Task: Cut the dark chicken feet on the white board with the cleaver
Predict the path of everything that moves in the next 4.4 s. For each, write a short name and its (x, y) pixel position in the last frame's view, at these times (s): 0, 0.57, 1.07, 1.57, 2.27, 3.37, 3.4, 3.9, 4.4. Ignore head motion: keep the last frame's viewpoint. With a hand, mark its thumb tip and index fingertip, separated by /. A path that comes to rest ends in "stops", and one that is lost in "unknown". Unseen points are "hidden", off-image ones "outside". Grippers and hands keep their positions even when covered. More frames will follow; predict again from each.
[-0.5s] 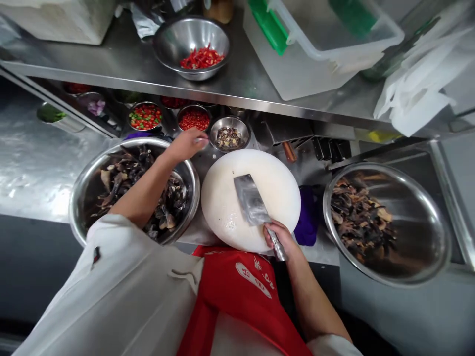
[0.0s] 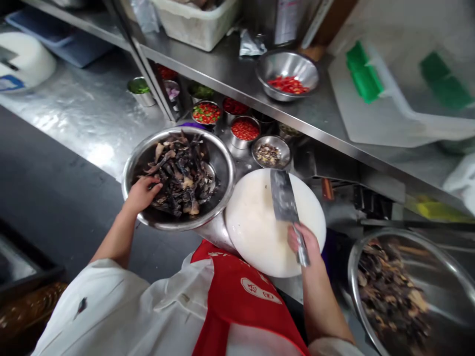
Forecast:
steel cleaver: (284, 200) (273, 176) (271, 203) (270, 232) (293, 243) (340, 261) (340, 262) (323, 260) (294, 234)
dark chicken foot: hidden hidden hidden (199, 184) (273, 198) (277, 234) (277, 236) (267, 243) (271, 234)
left hand: (160, 185)/(159, 183) (195, 177)/(185, 167) (191, 165)/(189, 160) (200, 185)/(203, 182) (259, 211)/(263, 212) (269, 241)/(270, 231) (269, 244)/(269, 236) (262, 232)/(250, 222) (268, 228)/(261, 219)
right hand: (291, 226)/(294, 233) (280, 195)/(283, 199) unknown

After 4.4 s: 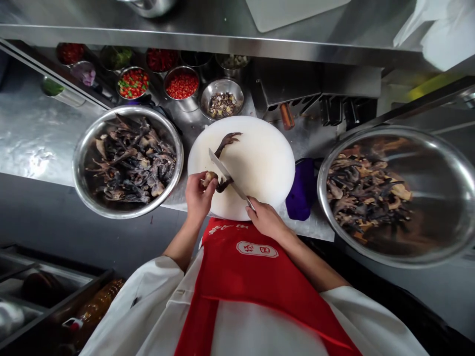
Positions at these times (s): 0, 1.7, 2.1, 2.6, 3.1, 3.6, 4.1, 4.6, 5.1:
steel cleaver: (229, 177) (243, 186) (241, 186) (246, 197) (253, 188) (247, 200) (256, 190) (239, 196) (236, 194)
dark chicken foot: (221, 186) (218, 186) (223, 186) (222, 187) (220, 188) (216, 189) (210, 171) (210, 181) (213, 177)
left hand: (215, 181)/(209, 175) (203, 163)/(198, 166) (203, 163)/(199, 162) (203, 162)/(200, 161) unknown
right hand: (248, 207)/(243, 199) (259, 219)/(257, 213) (260, 222)/(258, 216) (266, 225)/(267, 225) (271, 222)/(269, 220) (269, 228)/(268, 228) (271, 222)/(271, 225) (260, 226)/(258, 226) (256, 224)/(254, 220)

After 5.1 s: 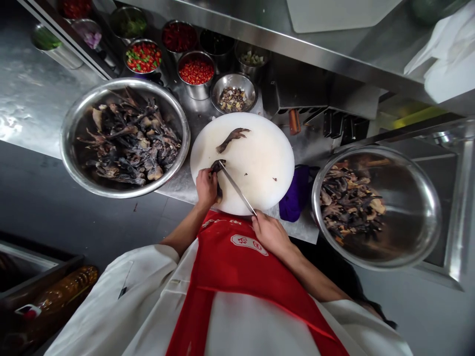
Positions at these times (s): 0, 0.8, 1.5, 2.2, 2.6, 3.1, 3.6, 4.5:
steel cleaver: (237, 187) (238, 188) (241, 190) (256, 186) (260, 176) (220, 162) (227, 171) (224, 172)
dark chicken foot: (216, 168) (216, 168) (216, 167) (212, 167) (229, 166) (229, 170) (237, 173) (237, 169)
left hand: (214, 174)/(213, 170) (214, 174)/(213, 170) (216, 175)/(213, 169) (209, 176)/(209, 164) (220, 185)/(219, 178) (218, 195)/(217, 188) (227, 197)/(229, 194) (224, 196)/(224, 191)
right hand: (253, 218)/(251, 215) (255, 217)/(254, 219) (251, 213)/(254, 221) (261, 211)/(265, 216) (262, 211)/(259, 214) (238, 194)/(239, 191) (243, 200)/(243, 200) (240, 193)/(240, 192)

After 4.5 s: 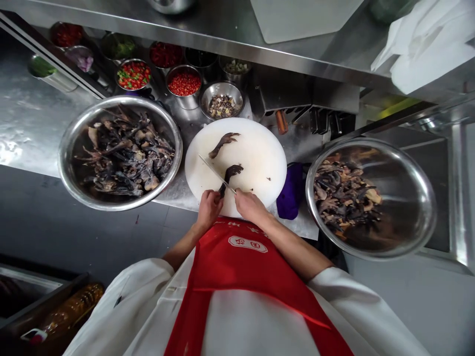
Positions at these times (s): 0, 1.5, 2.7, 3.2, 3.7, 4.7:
steel cleaver: (218, 176) (267, 174) (236, 178) (221, 161) (220, 166) (218, 162)
dark chicken foot: (231, 172) (228, 147) (229, 141) stops
dark chicken foot: (223, 141) (224, 137) (222, 181) (221, 190) (217, 194) (219, 184)
left hand: (221, 200)/(221, 195) (219, 144)/(218, 139) (227, 199)/(224, 197) (224, 202)/(220, 207) (222, 205)/(216, 209) (215, 180)/(212, 184)
right hand: (235, 196)/(235, 195) (273, 202)/(268, 201) (246, 206)/(243, 202) (233, 188)/(232, 186) (231, 191)/(231, 187) (233, 187)/(232, 185)

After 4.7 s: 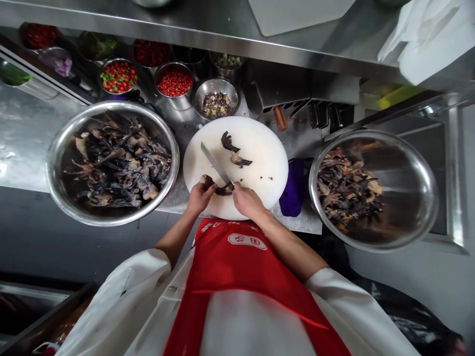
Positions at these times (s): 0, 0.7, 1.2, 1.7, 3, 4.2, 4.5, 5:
steel cleaver: (217, 166) (239, 156) (245, 163) (221, 180) (212, 187) (219, 182) (231, 170) (249, 168)
dark chicken foot: (220, 189) (223, 185) (224, 194) (218, 214) (215, 218) (217, 218) (211, 224) (212, 187)
left hand: (216, 185)/(213, 189) (217, 177)/(213, 180) (207, 196)/(216, 192) (202, 208)/(200, 210) (198, 207)/(200, 205) (197, 209)/(198, 207) (189, 212)/(189, 213) (196, 183)/(194, 182)
right hand: (235, 192)/(233, 189) (248, 188)/(247, 185) (251, 194)/(250, 194) (233, 210)/(234, 212) (222, 215)/(224, 212) (231, 209)/(233, 207) (239, 202)/(242, 201) (264, 193)/(266, 196)

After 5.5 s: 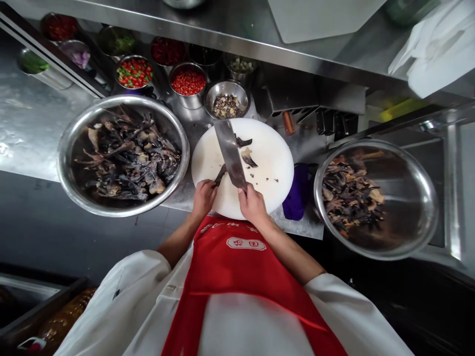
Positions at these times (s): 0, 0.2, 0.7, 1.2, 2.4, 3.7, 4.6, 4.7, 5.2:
steel cleaver: (231, 155) (217, 157) (215, 156) (211, 146) (284, 168) (244, 168) (247, 181) (246, 178) (230, 165)
dark chicken foot: (220, 175) (224, 170) (227, 168) (224, 159) (240, 168) (229, 140) stops
left hand: (217, 189)/(217, 184) (217, 189)/(218, 185) (219, 189)/(220, 186) (221, 186)/(221, 182) (239, 173)/(239, 160) (162, 157)/(168, 148) (224, 196)/(224, 201) (226, 197)/(223, 200) (229, 195)/(225, 201)
right hand: (240, 190)/(238, 185) (231, 185)/(230, 183) (228, 183)/(228, 177) (224, 179)/(225, 171) (278, 196)/(278, 198) (256, 194)/(256, 196) (255, 208)/(252, 202) (254, 204)/(252, 201) (243, 194)/(242, 191)

